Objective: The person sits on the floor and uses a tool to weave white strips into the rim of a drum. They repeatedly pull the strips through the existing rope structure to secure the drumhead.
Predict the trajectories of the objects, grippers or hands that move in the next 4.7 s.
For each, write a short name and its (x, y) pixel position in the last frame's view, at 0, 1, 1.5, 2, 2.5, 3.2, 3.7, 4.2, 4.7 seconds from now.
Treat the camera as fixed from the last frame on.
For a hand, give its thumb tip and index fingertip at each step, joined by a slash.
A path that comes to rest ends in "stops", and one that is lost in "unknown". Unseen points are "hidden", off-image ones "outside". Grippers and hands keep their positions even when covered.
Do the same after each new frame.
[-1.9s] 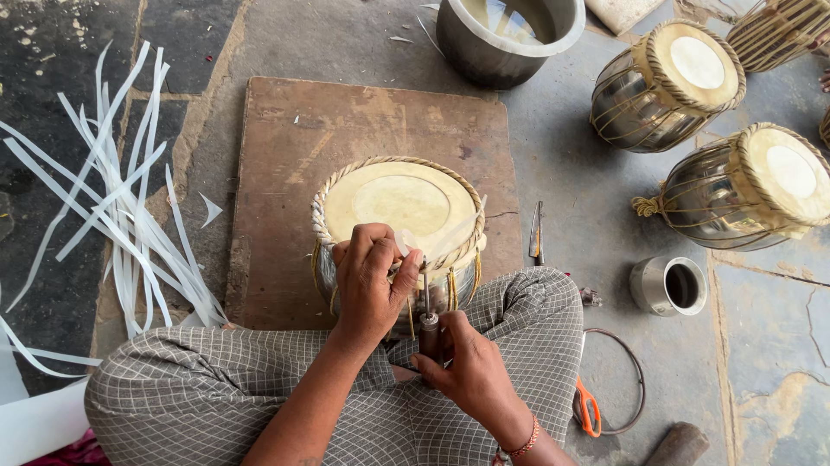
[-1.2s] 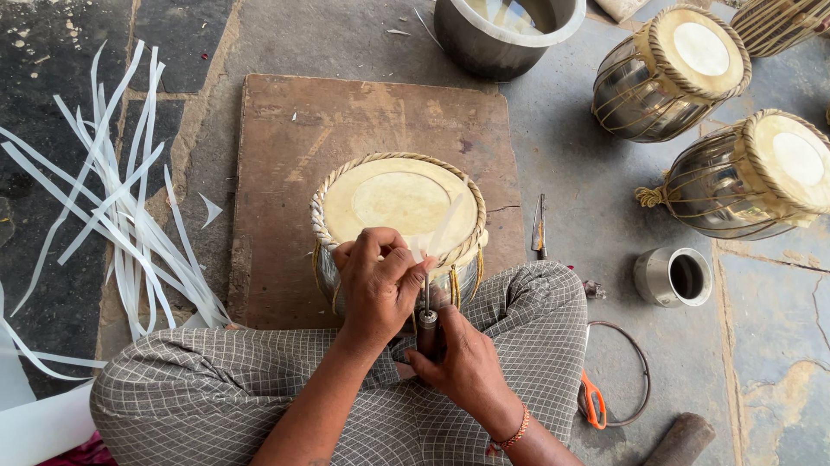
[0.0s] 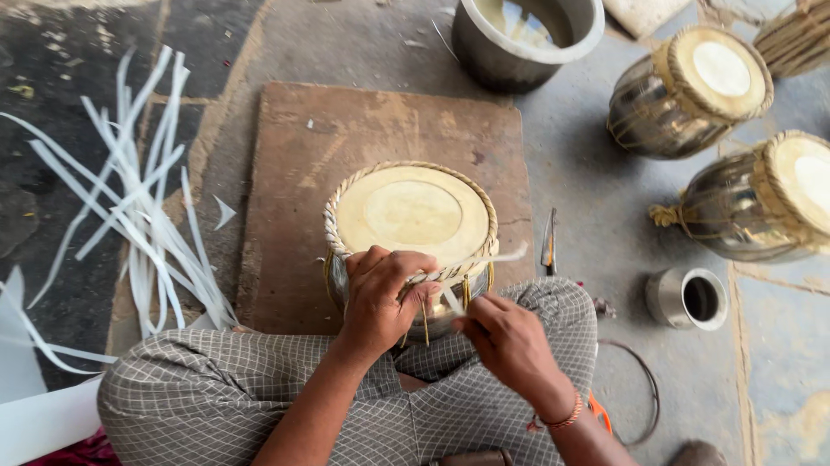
drum with cream head and braided rim: (410, 238) (392, 217) (414, 222) (408, 225) (410, 225) (397, 229) (407, 233) (410, 241) (412, 240)
awl with dark wooden handle: (460, 458) (466, 452) (468, 449) (495, 327) (529, 320) (490, 320) (445, 336) (451, 341) (451, 341)
white plastic strip: (454, 298) (424, 269) (441, 263) (431, 238) (458, 245) (435, 245) (454, 290) (455, 296) (450, 267)
left hand: (440, 285)/(432, 266) (412, 246)/(393, 249) (434, 238)/(422, 236) (453, 273)/(418, 240) (472, 294)/(433, 253) (459, 275)/(417, 252) (453, 274)/(423, 260) (448, 284)/(447, 284) (451, 291)/(442, 274)
right hand: (456, 322)/(477, 321) (553, 442)/(546, 437) (491, 445)/(476, 439) (495, 356)/(500, 304) (535, 352)/(521, 302) (487, 345)/(489, 296) (458, 337)/(429, 343) (473, 308)/(465, 321) (471, 287)/(456, 261)

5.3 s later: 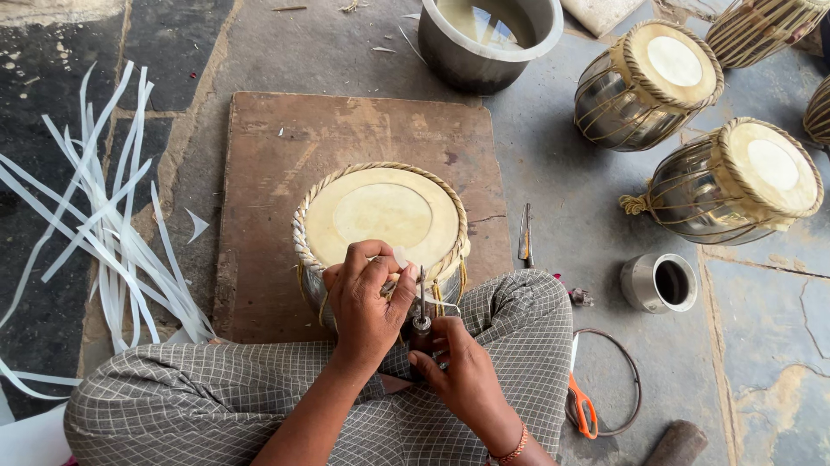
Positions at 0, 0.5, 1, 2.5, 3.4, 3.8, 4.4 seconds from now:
awl with dark wooden handle: (421, 334) (436, 350) hidden hidden outside outside (424, 225)
white plastic strip: (405, 264) (431, 293) (429, 293) (432, 294) (410, 329) hidden hidden
left hand: (416, 272)/(400, 273) (433, 287)/(420, 273) (420, 279)/(418, 267) (419, 291)/(419, 281) (383, 316)/(387, 312) (383, 308)/(386, 295) (389, 304)/(390, 280)
right hand: (411, 356)/(431, 327) (414, 363)/(427, 325) (437, 431)/(456, 429) (443, 301)/(443, 309) outside/(494, 454) outside/(460, 456) (463, 187)/(470, 166)

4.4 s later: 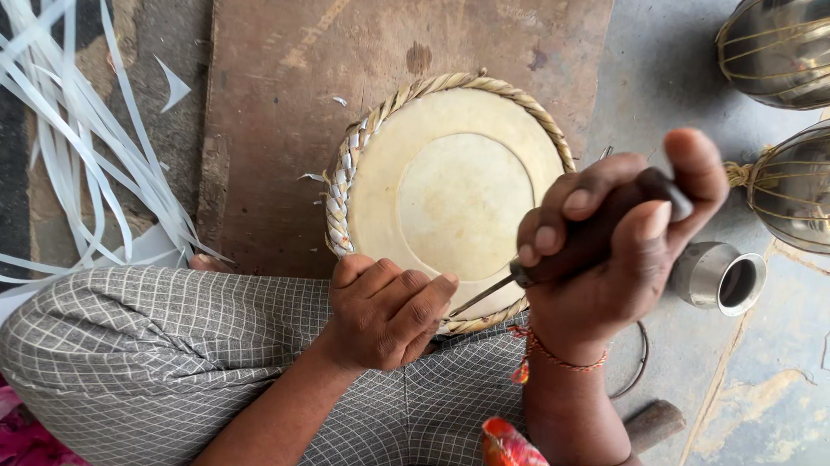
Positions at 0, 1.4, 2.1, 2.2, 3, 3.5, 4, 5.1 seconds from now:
drum with cream head and braided rim: (451, 205) (477, 224) stops
awl with dark wooden handle: (564, 252) (532, 301) (550, 340) (550, 340) (550, 340) (550, 340) (507, 281) (495, 256)
white plastic strip: hidden (444, 355) (437, 341) (430, 338) (417, 357) (405, 331) (405, 326) (368, 291)
left hand: (446, 305)/(455, 274) (443, 337)/(425, 338) (437, 371)/(437, 365) (437, 369)/(434, 364) (445, 378)/(421, 368) (418, 335)/(419, 325) (417, 332)/(420, 324) (360, 293)/(375, 280)
right hand: (659, 212)/(665, 162) (488, 298)/(538, 230) (499, 362)/(476, 360) (454, 378)/(439, 379) (453, 393)/(439, 375) (551, 352)/(615, 323) (511, 210)/(503, 181) (498, 188)/(488, 166)

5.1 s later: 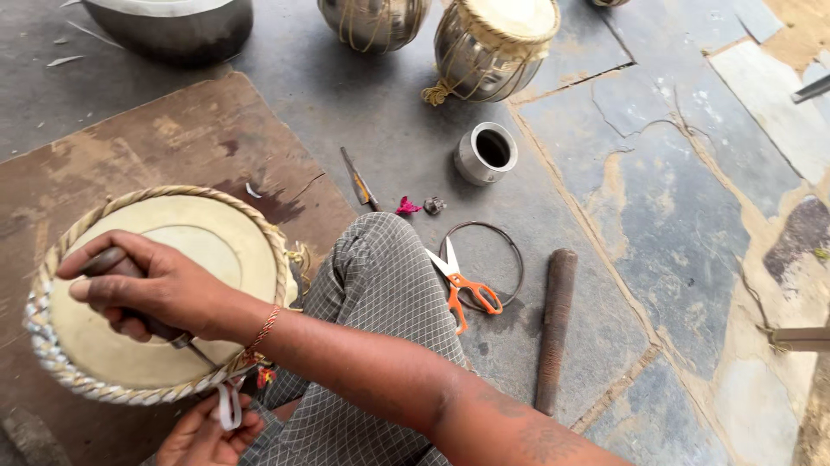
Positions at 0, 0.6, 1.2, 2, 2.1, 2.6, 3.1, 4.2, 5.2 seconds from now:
drum with cream head and braided rim: (162, 295) (162, 295) (191, 304) (178, 301) (177, 308) (180, 312) (169, 304) (174, 300) (182, 312)
awl with dark wooden handle: (153, 317) (148, 333) (173, 183) outside outside outside outside (118, 327) (162, 337)
white plastic strip: (228, 405) (230, 402) (234, 368) (240, 321) (246, 343) (243, 349) (228, 382) hidden (252, 389)
left hand: (219, 413)/(228, 392) (216, 390)/(188, 382) (237, 385)/(233, 387) (229, 398)/(202, 385) (226, 392)/(203, 385) (238, 389)/(212, 387) (237, 396)/(209, 391) (240, 395)/(215, 396) (220, 397)/(204, 391)
right hand: (88, 284)/(79, 276) (86, 317)/(66, 289) (112, 132)/(74, 101) (219, 345)/(233, 333) (230, 378)/(231, 350) (258, 298)/(239, 313) outside (69, 304)/(81, 291) (270, 404)/(275, 407)

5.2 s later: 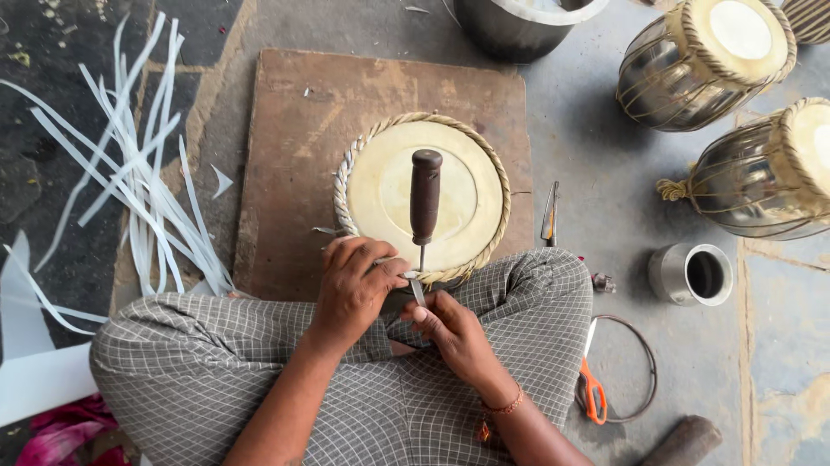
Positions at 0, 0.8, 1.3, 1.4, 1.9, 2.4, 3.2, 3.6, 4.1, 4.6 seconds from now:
awl with dark wooden handle: (424, 210) (424, 210) (424, 210) (424, 210) (424, 210) (424, 210) (421, 188) (440, 359) (442, 432) (442, 432)
white plastic strip: (416, 289) (406, 284) (409, 288) (408, 288) (406, 282) (413, 282) hidden hidden (438, 269) (455, 254)
left hand: (405, 275)/(405, 261) (429, 300)/(409, 304) (422, 297)/(403, 301) (421, 293)/(403, 299) (414, 283)/(398, 288) (432, 293)/(408, 280) (436, 285)/(430, 275) (424, 279)/(415, 257) (421, 260)/(416, 256) (427, 280)/(424, 276)
right hand: (418, 309)/(417, 315) (419, 309)/(418, 310) (426, 304)/(430, 298) (426, 305)/(430, 297) (443, 295)/(446, 292) (433, 285)/(438, 278) (437, 137)/(447, 94) (461, 395)/(431, 361) (418, 280)/(427, 260) (442, 247)/(446, 250)

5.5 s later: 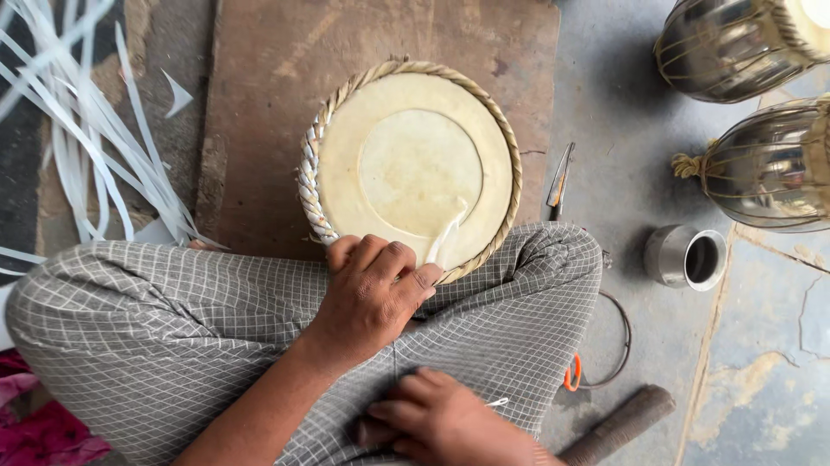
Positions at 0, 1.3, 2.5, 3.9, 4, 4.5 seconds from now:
drum with cream head and braided rim: (410, 175) (409, 169) (404, 169) (417, 195) (420, 197) (411, 192)
awl with dark wooden handle: (409, 425) (500, 186) (559, 309) (462, 385) stops
white plastic strip: (445, 233) (445, 233) hidden (449, 294) (450, 295) (440, 291)
left hand: (431, 288)/(438, 270) (439, 300)/(443, 274) (438, 291)/(430, 281) (445, 306)/(456, 296) (451, 313)/(452, 299) (450, 296)/(437, 299)
right hand: (399, 452)/(378, 414) (518, 167)/(584, 128) (576, 332)/(537, 290) (463, 320)/(451, 325) (467, 326)/(455, 328) (469, 332)/(472, 327)

